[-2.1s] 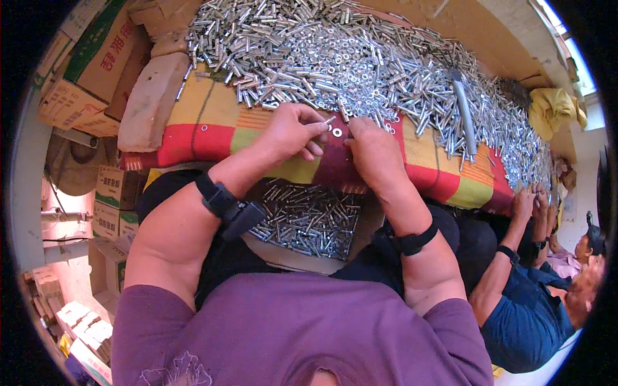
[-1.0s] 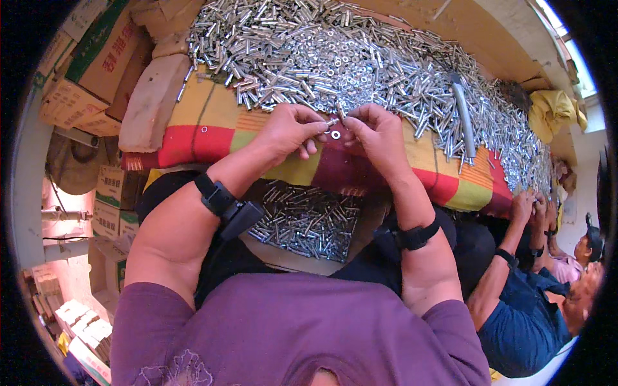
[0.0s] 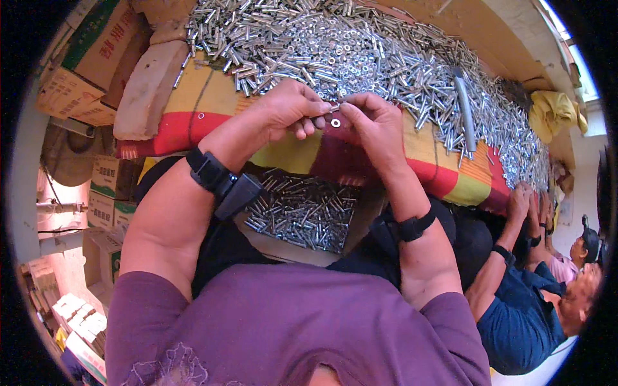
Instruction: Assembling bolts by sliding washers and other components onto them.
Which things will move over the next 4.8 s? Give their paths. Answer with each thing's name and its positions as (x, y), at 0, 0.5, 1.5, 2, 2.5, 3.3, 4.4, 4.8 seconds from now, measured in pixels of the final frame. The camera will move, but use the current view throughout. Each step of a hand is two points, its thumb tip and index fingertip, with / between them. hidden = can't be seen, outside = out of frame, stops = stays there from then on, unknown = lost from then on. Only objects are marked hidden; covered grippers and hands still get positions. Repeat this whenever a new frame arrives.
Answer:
steel sleeve anchor bolt: (331, 108) (333, 106) (337, 108) (324, 89) hidden hidden hidden hidden
steel sleeve anchor bolt: hidden hidden hidden hidden hidden (334, 107) (338, 113) (317, 105)
left hand: (328, 107)/(326, 117) (330, 103)/(326, 117) (337, 107)/(335, 115) (324, 87)/(326, 96) (334, 105)/(340, 96) (335, 89)/(334, 98) (337, 120)/(336, 124) (323, 109)/(324, 110)
right hand: (344, 112)/(343, 107) (346, 106)/(344, 103) (344, 101)/(350, 112) (379, 111)/(348, 83) (378, 109)/(386, 111) (339, 120)/(338, 125) (350, 108)/(352, 107) (358, 115)/(360, 113)

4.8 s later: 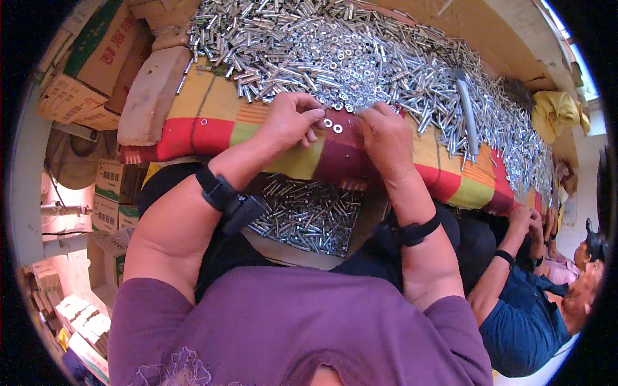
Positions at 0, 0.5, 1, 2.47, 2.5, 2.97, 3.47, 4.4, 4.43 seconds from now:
steel sleeve anchor bolt: (320, 110) (336, 117) (299, 96) (308, 95) (311, 109) hidden hidden hidden hidden
left hand: (325, 115)/(327, 116) (332, 120)/(333, 122) (304, 95)/(305, 95) (306, 96)/(307, 107) (309, 109)/(308, 119) (294, 118)/(282, 115) (282, 90)/(283, 80) (334, 107)/(335, 108) (334, 107)/(335, 108)
right hand: (361, 120)/(363, 118) (352, 114)/(350, 114) (341, 110)/(345, 110) (363, 106)/(345, 91) (353, 105)/(343, 95) (330, 110)/(337, 105) (379, 92)/(379, 92) (388, 101)/(386, 102) (390, 101)/(387, 102)

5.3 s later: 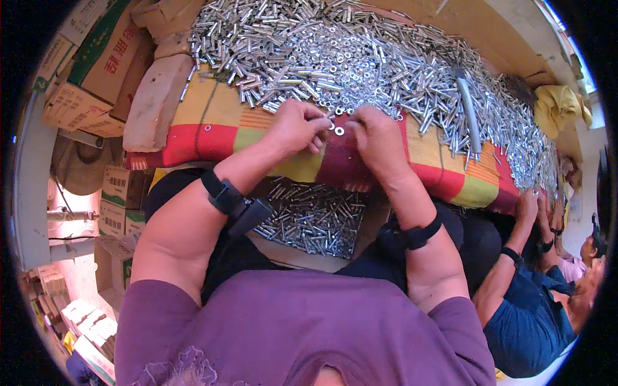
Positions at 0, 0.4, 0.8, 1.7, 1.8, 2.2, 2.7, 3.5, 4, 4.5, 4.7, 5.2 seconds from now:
steel anchor sleeve: (326, 118) (327, 119) (329, 124) (324, 123) (324, 123) (322, 111) (322, 113) (325, 111) (327, 111) (324, 112) (335, 119) (320, 176)
threaded steel bolt: (331, 116) (334, 117) (334, 123) (330, 120) (329, 120) (328, 109) (328, 110) (330, 109) (333, 109) (331, 110) (344, 117) (327, 182)
flat steel washer: (339, 131) (352, 120) (335, 122) hidden hidden hidden hidden hidden hidden hidden (346, 117) (331, 186)
left hand: (330, 123)/(330, 125) (329, 124)/(329, 125) (328, 125)/(332, 125) (320, 120)/(321, 130) (322, 121)/(321, 131) (322, 111)/(319, 117) (323, 113)/(321, 119) (326, 112)/(324, 116) (325, 111)/(324, 117) (325, 110)/(324, 117) (334, 121)/(332, 127) (314, 134)/(313, 141)
right hand: (354, 124)/(358, 121) (354, 119)/(358, 122) (345, 113)/(341, 119) (339, 117)/(339, 119) (337, 116)/(340, 125) (337, 104)/(335, 105) (337, 106)/(337, 108) (331, 102)/(338, 110) (344, 110)/(341, 104) (338, 106)/(338, 105) (351, 86)/(340, 96) (341, 111)/(339, 104)

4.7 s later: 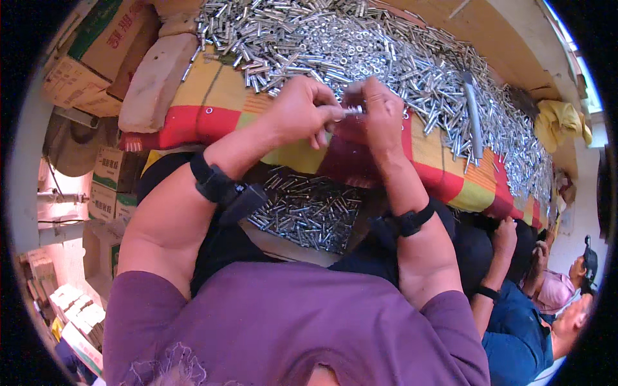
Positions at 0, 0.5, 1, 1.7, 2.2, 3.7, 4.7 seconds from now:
steel anchor sleeve: (345, 111) (324, 169) hidden hidden hidden hidden hidden
threaded steel bolt: (353, 110) (331, 175) hidden hidden hidden hidden hidden
flat steel washer: (357, 110) (336, 179) hidden hidden hidden hidden hidden
bunch of sleeved bolts: hidden hidden hidden (336, 109) (293, 106) (299, 119) (278, 89)
threaded steel bolt: hidden hidden (349, 101) (371, 100) hidden hidden hidden
left hand: (344, 114)/(340, 119) (321, 124)/(320, 132) (289, 101)/(289, 93) (337, 103)/(337, 112) (300, 84)/(304, 95) (301, 93)/(301, 106) (276, 93)/(274, 86)
right hand: (365, 80)/(351, 89) (351, 104)/(350, 96) (355, 105)/(359, 100) (393, 99)/(389, 98) (369, 101)/(381, 111) (315, 115)/(317, 127) (342, 79)/(343, 77)

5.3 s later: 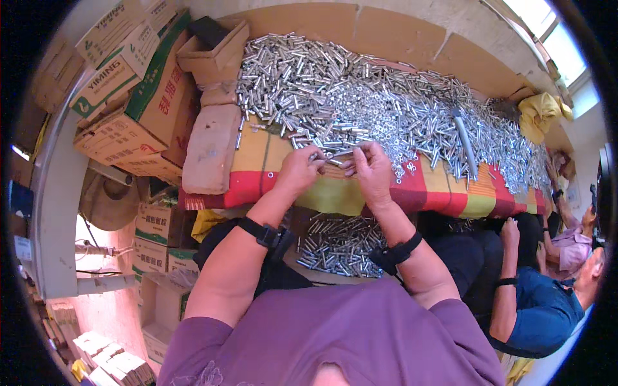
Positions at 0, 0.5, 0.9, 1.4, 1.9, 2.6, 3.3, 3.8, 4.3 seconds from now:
bunch of sleeved bolts: (317, 157) (293, 165) (298, 141) (310, 150) (314, 152) (320, 159) (315, 154) (327, 141) (315, 144)
left hand: (323, 164)/(322, 162) (296, 148)/(297, 155) (300, 144)/(289, 144) (322, 152)/(325, 152) (329, 153)/(328, 157) (329, 150)/(327, 154) (328, 142)/(325, 147) (331, 145)/(325, 143) (327, 147)/(329, 148)
right hand: (355, 150)/(355, 150) (312, 156)/(314, 161) (330, 149)/(338, 143) (360, 154)/(359, 152) (361, 157)/(358, 160) (360, 156)/(357, 158) (348, 146)/(352, 152) (350, 157)/(353, 149) (365, 149)/(365, 151)

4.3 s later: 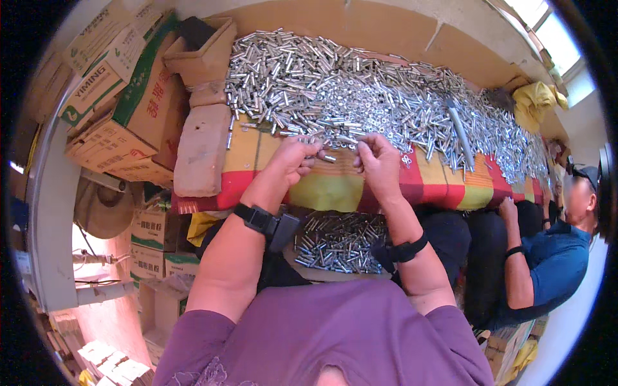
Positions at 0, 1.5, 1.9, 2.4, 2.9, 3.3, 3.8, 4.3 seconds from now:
bunch of sleeved bolts: (308, 141) (324, 145) (330, 152) (335, 165) (341, 138) (340, 143) (344, 143) (340, 130)
left hand: (320, 143)/(323, 144) (338, 146)/(338, 148) (345, 154)/(346, 156) (346, 149)/(345, 154) (343, 143)/(339, 134) (354, 150)/(350, 147) (358, 152)/(356, 150) (354, 133)/(351, 134)
right hand: (359, 143)/(360, 146) (379, 149)/(378, 151) (379, 143)/(378, 146) (362, 155)/(359, 156) (421, 153)/(427, 159) (387, 144)/(387, 146) (380, 148)/(381, 157) (410, 149)/(420, 154)

